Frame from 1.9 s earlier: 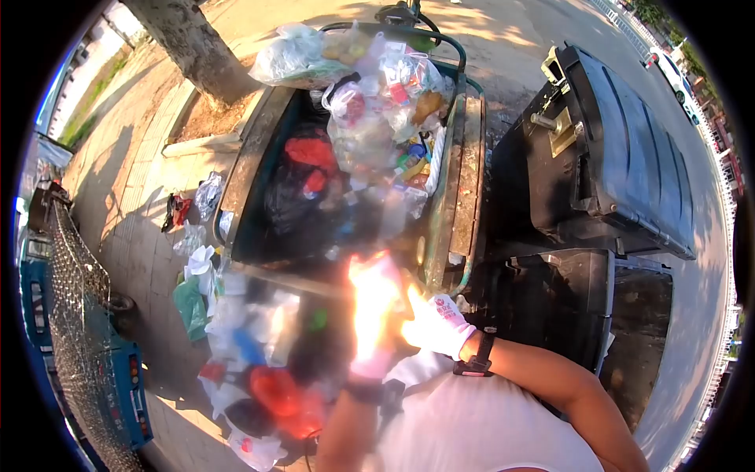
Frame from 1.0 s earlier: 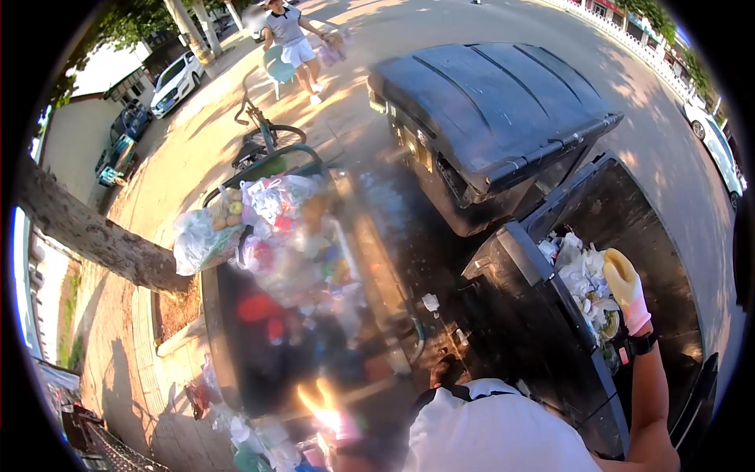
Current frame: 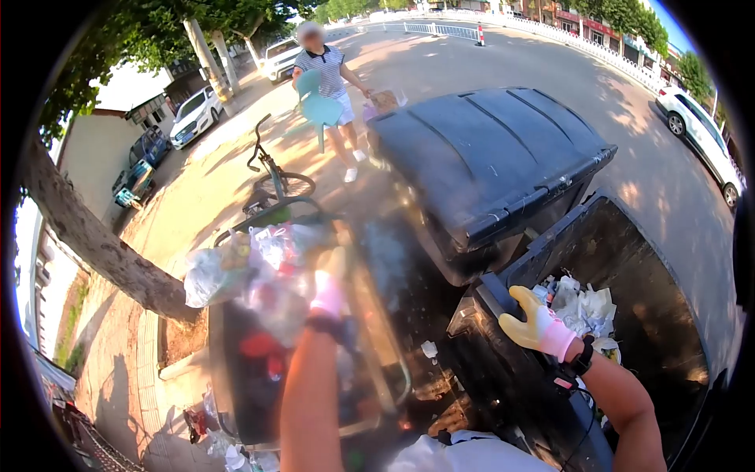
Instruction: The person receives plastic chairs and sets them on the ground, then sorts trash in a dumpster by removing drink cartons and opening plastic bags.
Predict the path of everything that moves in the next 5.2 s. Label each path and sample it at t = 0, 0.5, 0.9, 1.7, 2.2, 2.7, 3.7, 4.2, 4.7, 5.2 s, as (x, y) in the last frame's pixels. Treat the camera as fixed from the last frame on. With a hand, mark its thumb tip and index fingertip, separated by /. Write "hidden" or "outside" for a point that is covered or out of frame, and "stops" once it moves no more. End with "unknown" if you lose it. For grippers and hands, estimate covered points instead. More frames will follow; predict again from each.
mint green plastic chair: (319, 104) (319, 104) (271, 144) (279, 312) (281, 376) (279, 367) (291, 368) (285, 349) (246, 371) outside
white plastic stool: (387, 101) (387, 101) (387, 101) (387, 101) (387, 101) (387, 101) (295, 227) (319, 218) (287, 211) (229, 314)
left hand: (342, 252)/(342, 250) (273, 214)/(280, 223) (254, 181)/(271, 172) (274, 359)/(265, 347) (279, 362)/(275, 360) (266, 384)/(268, 386) (269, 347)/(279, 343) (256, 388)/(265, 372) (222, 433)/(224, 415) outside
right hand: (510, 321)/(516, 292) (473, 279)/(488, 262) (412, 175)/(415, 166) (273, 248)/(269, 246) (259, 315)/(258, 319) (263, 286)/(263, 279) (249, 192)/(251, 195) (233, 231)/(235, 231) (199, 254)/(194, 235) (144, 365)/(144, 355)

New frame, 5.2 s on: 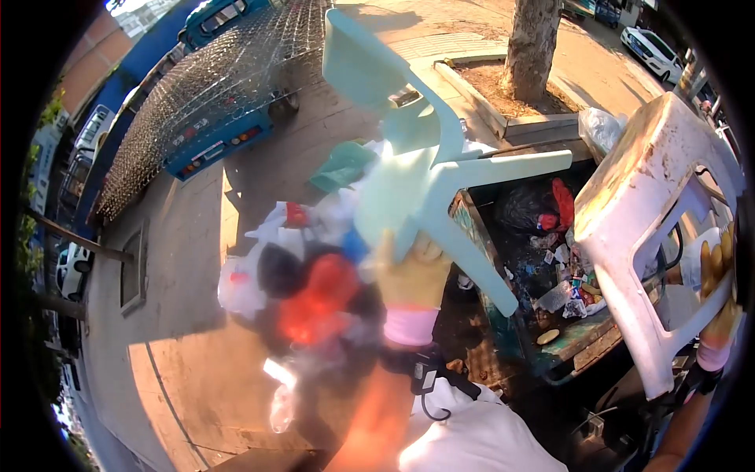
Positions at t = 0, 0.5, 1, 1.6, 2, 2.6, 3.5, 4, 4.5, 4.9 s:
mint green plastic chair: (415, 177) (317, 251) (245, 343) (219, 354) (244, 325) (247, 290) (247, 290) (247, 290) (247, 290) hidden
white plastic stool: (661, 230) (393, 190) (380, 219) (366, 276) (307, 330) (302, 328) (271, 245) (271, 245) (271, 245) hidden
left hand: (385, 235)/(412, 228) (269, 275)/(275, 263) (218, 360)/(226, 348) (192, 366)/(201, 359) (206, 342)/(212, 338) (225, 318)/(225, 319) (263, 406)/(266, 406) (243, 390)/(250, 392) (284, 358)/(288, 354) (468, 304)/(473, 294)
right hand: (738, 257)/(727, 228) (433, 141)/(424, 151) (349, 183)/(350, 190) (320, 266)/(326, 268) (263, 312)/(264, 315) (243, 317)/(246, 317) (241, 273)/(250, 271) (350, 348)/(358, 348) (452, 384)/(458, 382) (539, 469)/(556, 470)

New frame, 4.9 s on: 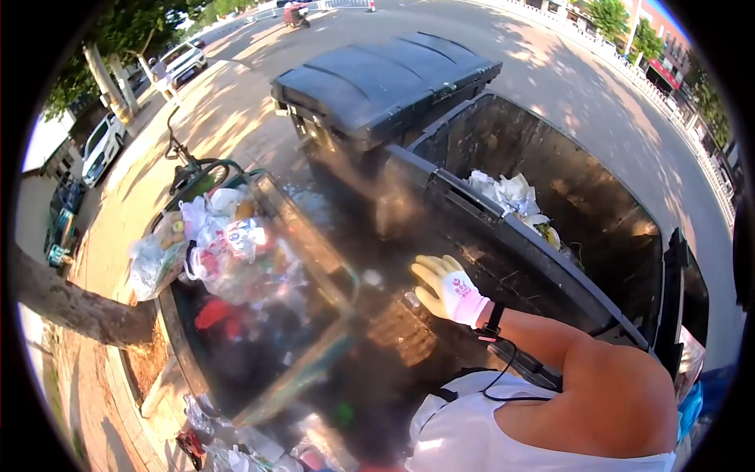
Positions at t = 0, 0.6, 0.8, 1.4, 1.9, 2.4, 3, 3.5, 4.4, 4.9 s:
large crumpled white paper: hidden hidden (529, 229) (529, 229) (516, 255) (497, 170) (435, 196) (439, 212) stops
left hand: (306, 420)/(298, 415) (309, 323)/(304, 319) (300, 319)/(293, 315) (445, 140)/(446, 129) (447, 151)/(447, 142) (446, 150)/(445, 126) (435, 153)/(432, 149) (446, 165)/(443, 157) stops
right hand: (423, 291)/(418, 269) (484, 222)/(498, 196) (483, 224)/(498, 196) (560, 208)/(561, 212) (529, 241)/(531, 242) (510, 158)/(506, 155) (483, 139)/(470, 140) (465, 191)/(466, 186) (504, 224)/(507, 228) (530, 194)/(527, 201)

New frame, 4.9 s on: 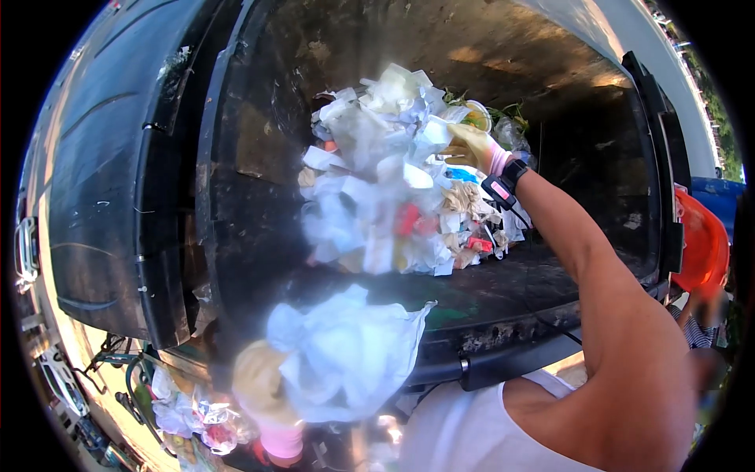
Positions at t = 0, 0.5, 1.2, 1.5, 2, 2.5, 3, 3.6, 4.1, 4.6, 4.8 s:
large crumpled white paper: (348, 354) (333, 346) (322, 358) (324, 356) (321, 366) (332, 342) (286, 329) outside outside hidden hidden
left hand: (314, 373)/(290, 351) (317, 374)/(286, 354) (315, 373)/(272, 349) (316, 374)/(275, 347) (302, 371)/(262, 350) (313, 370)/(287, 352) (234, 399)/(221, 383) outside outside (234, 450)/(240, 441) (212, 422)/(217, 411)
right hand: (446, 131)/(441, 135) (487, 165)/(489, 153) (455, 142)/(455, 144) (468, 221)/(465, 206) (500, 233)/(494, 226) (512, 174)/(505, 167) (442, 274)/(431, 228) (212, 428)/(180, 402) (217, 398)/(211, 379) (206, 395)/(201, 382) (201, 401)/(197, 390)

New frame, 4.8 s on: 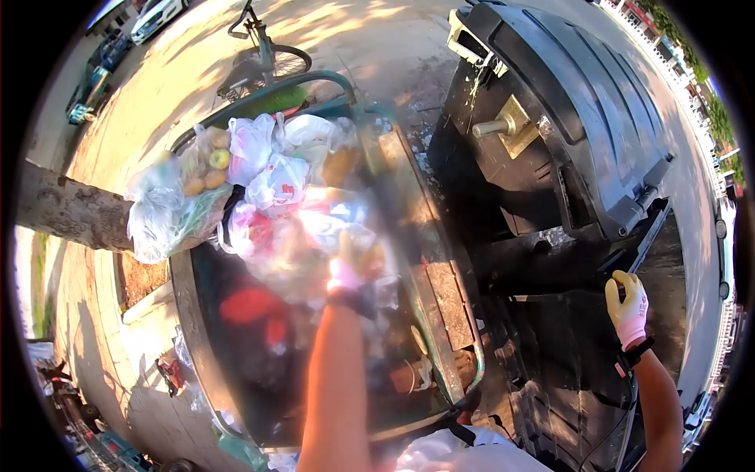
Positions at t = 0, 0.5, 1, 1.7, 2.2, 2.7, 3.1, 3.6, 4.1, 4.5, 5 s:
clear plastic bag of trash: (334, 221) (334, 238) (349, 346) (662, 392) (680, 376) (664, 349) (662, 347) (657, 337) (678, 351) (671, 361) (668, 355)
pink drink cartons: hidden hidden hidden (659, 405) (680, 376) (668, 344) (673, 336) (664, 330) (689, 341) (680, 352) hidden
left hand: (344, 235)/(355, 238) (337, 260)/(327, 258) (333, 356)/(323, 352) (651, 390)/(650, 368) (696, 378)/(698, 351) (662, 383)/(679, 356) (664, 366)/(676, 348) (672, 354)/(677, 351) (676, 349)/(673, 349) (668, 356)/(666, 355) (671, 344)/(671, 342)
right hand: (615, 283)/(617, 276) (616, 281)/(618, 273) (614, 287)/(619, 274) (663, 415)/(691, 381) (680, 369)/(678, 354) (673, 352)/(669, 337) (647, 351)/(649, 335) (629, 348)/(634, 334) (676, 364)/(679, 358) (673, 372)/(673, 368) (673, 352)/(672, 347)

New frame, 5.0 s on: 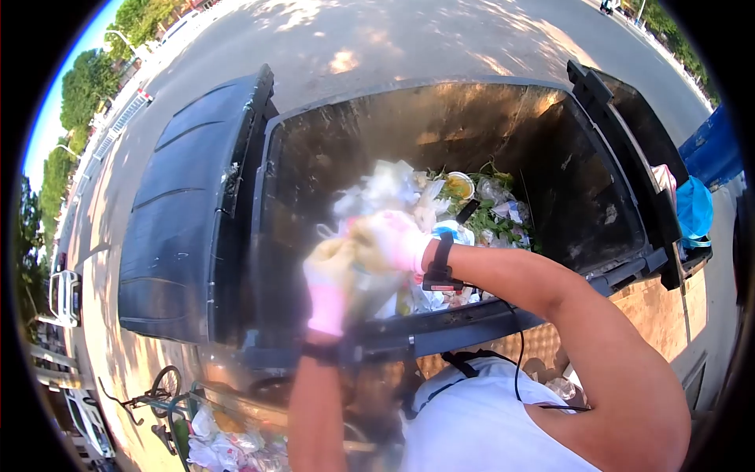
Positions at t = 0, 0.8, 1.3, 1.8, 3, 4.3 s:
clear plastic bag of trash: (368, 254) (313, 251) (297, 260) (300, 281) (362, 252) (361, 266)
pink drink cartons: hidden hidden (269, 276) (278, 301) (331, 264) (256, 421)
left hand: (351, 246)/(351, 244) (279, 242)/(287, 238) (281, 266)/(290, 250) (307, 282)/(319, 279) (266, 303)/(241, 292) (257, 450)/(250, 424)
right hand: (360, 249)/(359, 243) (329, 282)/(327, 251) (327, 264)/(332, 256) (341, 253)/(336, 250) (396, 205)/(387, 202) (394, 208)/(385, 208)

